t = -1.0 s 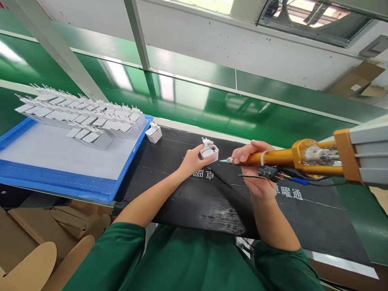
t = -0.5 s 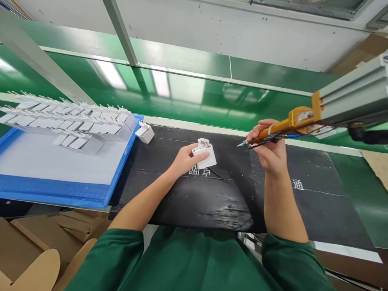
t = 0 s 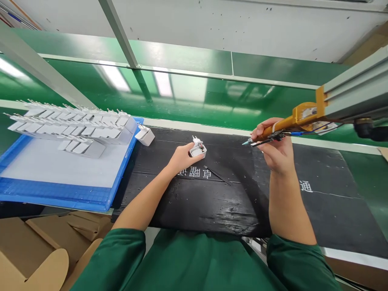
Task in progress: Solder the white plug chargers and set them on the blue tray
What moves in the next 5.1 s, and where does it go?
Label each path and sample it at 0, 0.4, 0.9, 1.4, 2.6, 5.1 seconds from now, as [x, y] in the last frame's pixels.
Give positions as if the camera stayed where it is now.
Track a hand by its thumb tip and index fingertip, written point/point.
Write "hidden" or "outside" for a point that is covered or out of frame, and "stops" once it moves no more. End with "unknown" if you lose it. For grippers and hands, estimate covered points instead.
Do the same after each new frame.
orange and silver pneumatic dispensing gun: [305, 116] [301, 119] [296, 121] [293, 121] stops
white plug charger: [198, 149] [197, 149] [200, 152] [200, 151] hidden [92, 155]
white plug charger: [145, 136] [145, 136] [145, 136] [145, 136] [145, 136] [103, 150]
left hand: [203, 155]/[199, 151] [203, 148]/[201, 141] [201, 150]/[206, 139] [206, 153]/[204, 146] unknown
right hand: [256, 144]/[263, 127] [253, 146]/[259, 128] [250, 148]/[257, 130] stops

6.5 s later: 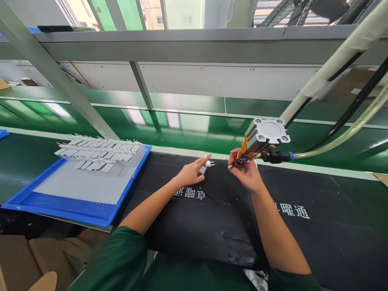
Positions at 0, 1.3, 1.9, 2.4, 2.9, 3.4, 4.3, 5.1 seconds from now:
orange and silver pneumatic dispensing gun: [249, 146] [242, 151] [241, 156] [242, 160] [242, 150] [241, 149] stops
white plug charger: [204, 167] [197, 170] [200, 174] [201, 175] [194, 168] [194, 167] [196, 171] [200, 170]
left hand: [200, 175]/[210, 155] [210, 178]/[209, 169] [214, 182]/[212, 175] [215, 184]/[214, 173] [202, 171]/[202, 165] [200, 175]/[201, 169] [198, 171]/[203, 160] [201, 176]/[198, 162]
right hand: [228, 165]/[231, 155] [211, 167]/[214, 154] [205, 178]/[212, 158] [209, 183]/[213, 159] [213, 171]/[216, 154] stops

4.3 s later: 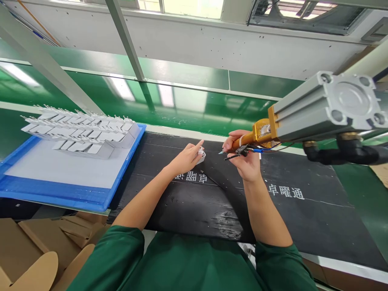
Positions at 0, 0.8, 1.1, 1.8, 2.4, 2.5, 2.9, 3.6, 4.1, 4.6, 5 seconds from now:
white plug charger: [200, 155] [201, 153] [197, 153] [174, 134] [112, 144] [111, 143] hidden hidden hidden hidden hidden
short row of white plug chargers: [82, 148] [82, 148] [82, 148] [82, 148] [82, 148] [82, 148] [82, 148] [79, 149] [68, 149] [53, 150] [29, 149]
left hand: [201, 155]/[205, 143] [202, 159]/[199, 145] [199, 148]/[199, 147] [171, 127]/[171, 125] [120, 150]/[112, 142] [117, 149]/[106, 137] [112, 149]/[94, 135] [110, 154]/[82, 156] [101, 152]/[75, 157] [94, 155]/[80, 157] [78, 152]/[68, 156]
right hand: [228, 155]/[230, 136] [226, 155]/[230, 136] [228, 155]/[231, 136] [232, 151]/[237, 135] stops

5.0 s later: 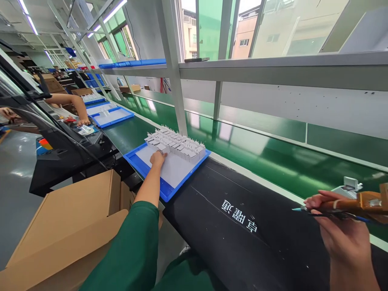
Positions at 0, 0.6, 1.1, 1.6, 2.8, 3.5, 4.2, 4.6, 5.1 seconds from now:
orange and silver pneumatic dispensing gun: [370, 204] outside outside [380, 213] [363, 208] [366, 212] [373, 221] [371, 209] [369, 207]
white plug charger: [347, 190] [347, 190] [325, 178] [314, 194] [280, 202] [278, 205] [275, 203] [274, 195] [276, 195]
short row of white plug chargers: [156, 145] [174, 146] stops
left hand: [166, 154]/[160, 153] [188, 150]/[185, 151] [307, 186]/[297, 161] [290, 193]/[294, 165] [277, 214]/[276, 202] [279, 219]/[276, 208] [280, 218]/[278, 208] [273, 199]/[272, 192] [273, 204]/[271, 197]
right hand: [308, 208]/[320, 193] [334, 216]/[330, 205] [356, 230]/[346, 220] [346, 227]/[336, 221] [297, 209]/[308, 195] [296, 214]/[308, 197] [314, 229]/[305, 201] [303, 213]/[312, 195] [304, 212]/[313, 192]

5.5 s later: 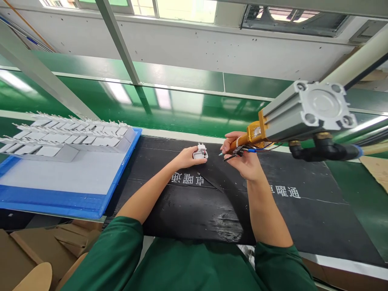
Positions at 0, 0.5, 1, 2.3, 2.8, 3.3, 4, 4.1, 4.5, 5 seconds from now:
orange and silver pneumatic dispensing gun: [256, 133] [255, 132] [252, 133] [277, 133] [279, 141] [271, 141] [250, 132] [249, 132] [253, 134] [256, 133]
white plug charger: [200, 154] [202, 152] [202, 155] [160, 140] stops
white plug charger: outside outside outside outside [254, 124] [240, 136] [217, 156] [217, 157] [213, 156] [212, 156]
left hand: [206, 160]/[202, 154] [201, 155]/[209, 147] [208, 159]/[206, 154] [174, 137]/[157, 115] [240, 137]/[233, 114] unknown
right hand: [224, 157]/[227, 139] [224, 156]/[226, 138] [223, 157]/[225, 139] [259, 153]/[255, 149] [270, 155]/[262, 155] [267, 154]/[259, 155] [232, 154]/[228, 142] [228, 155]/[226, 139] [220, 153]/[222, 140] [222, 153]/[227, 141]

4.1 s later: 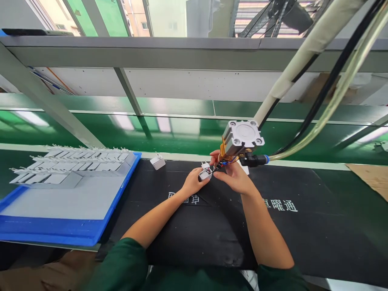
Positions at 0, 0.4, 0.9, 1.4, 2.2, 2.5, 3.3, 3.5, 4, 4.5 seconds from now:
orange and silver pneumatic dispensing gun: [228, 150] [231, 152] [232, 150] [230, 157] [233, 155] [236, 148] [236, 145] [236, 145] [239, 143] [240, 143]
white plug charger: [205, 173] [203, 173] [203, 172] [205, 176] [198, 170] [200, 172] [204, 176] [204, 176] [202, 179] [203, 181]
left hand: [207, 180]/[208, 170] [210, 179]/[209, 169] [211, 179]/[209, 170] [215, 183]/[214, 174] [206, 176]/[204, 168] [207, 174]/[207, 169] [210, 181]/[211, 173] [210, 182]/[210, 172] [212, 183]/[212, 180] [213, 184]/[213, 181]
right hand: [213, 171]/[211, 157] [206, 169]/[208, 158] [208, 169]/[211, 159] [204, 178]/[207, 161] [211, 174]/[209, 156] [215, 169]/[214, 152] [219, 164]/[219, 150] [218, 164]/[219, 151] [220, 163]/[221, 147] [221, 163]/[221, 147]

